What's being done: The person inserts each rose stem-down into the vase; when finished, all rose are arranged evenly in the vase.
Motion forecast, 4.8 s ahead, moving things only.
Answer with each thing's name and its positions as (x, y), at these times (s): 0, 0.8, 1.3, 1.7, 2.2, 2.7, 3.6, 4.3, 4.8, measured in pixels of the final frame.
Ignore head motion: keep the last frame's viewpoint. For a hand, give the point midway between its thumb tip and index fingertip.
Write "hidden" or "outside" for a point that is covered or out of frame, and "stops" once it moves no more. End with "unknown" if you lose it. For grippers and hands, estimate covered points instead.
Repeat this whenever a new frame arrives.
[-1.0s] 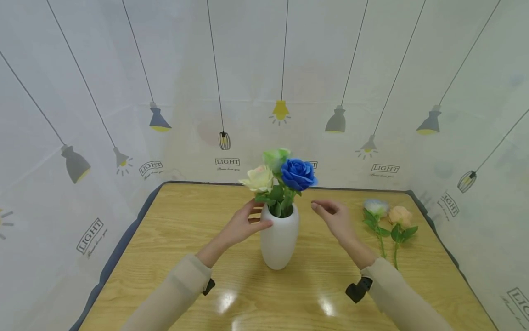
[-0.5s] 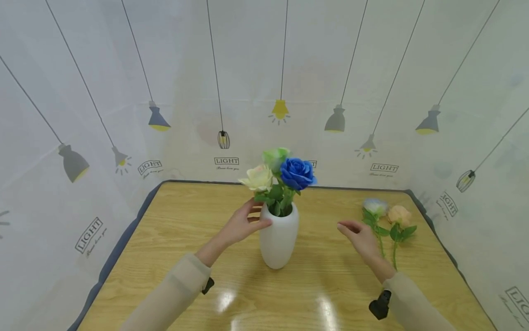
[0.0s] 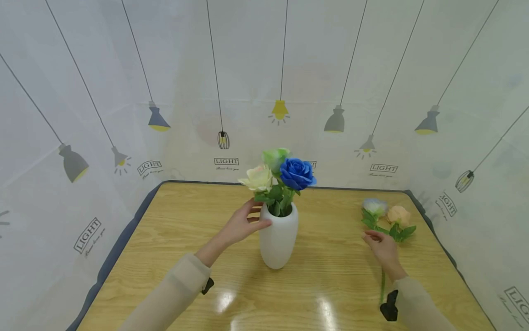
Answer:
light blue rose: (374, 220) (374, 220) (374, 220) (373, 220) (372, 222) (354, 211) (342, 183) (351, 158) (356, 142)
right hand: (360, 229) (375, 241) (377, 245) (377, 249) (371, 249) (361, 238) (346, 219) (339, 206) (333, 190)

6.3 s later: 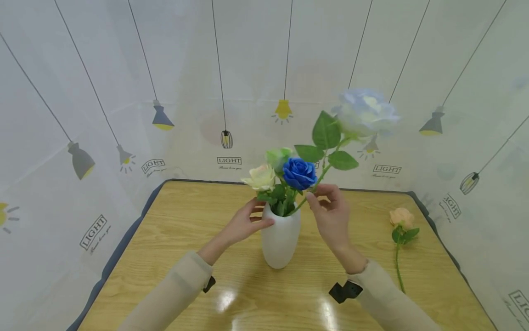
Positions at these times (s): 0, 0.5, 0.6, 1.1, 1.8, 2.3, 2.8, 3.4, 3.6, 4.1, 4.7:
light blue rose: (341, 143) (288, 152) (284, 153) (250, 170) (249, 174) (262, 194) (256, 200) (260, 198) stops
right hand: (310, 190) (288, 198) (286, 198) (279, 202) (280, 209) (277, 203) (272, 208) (277, 208) (289, 208) (329, 220) (362, 233)

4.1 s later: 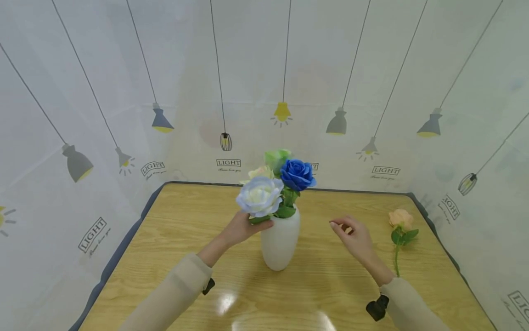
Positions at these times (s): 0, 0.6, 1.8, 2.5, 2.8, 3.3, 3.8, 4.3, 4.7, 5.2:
peach rose: (400, 233) (400, 233) (400, 233) (399, 234) (398, 236) (398, 239) (389, 229) (378, 215) (366, 199) (359, 189)
right hand: (328, 221) (362, 234) (397, 254) (390, 257) (390, 258) (390, 258) (382, 245) (368, 238) (357, 228) (349, 219)

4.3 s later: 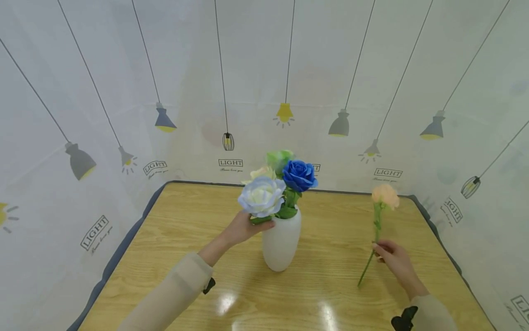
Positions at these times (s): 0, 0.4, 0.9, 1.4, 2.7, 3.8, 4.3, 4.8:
peach rose: (379, 217) (368, 200) (361, 190) (354, 178) (334, 151) (312, 173) (308, 169) (301, 176)
right hand: (369, 240) (358, 230) (350, 220) (340, 213) (311, 192) (299, 202) (296, 191) (292, 203)

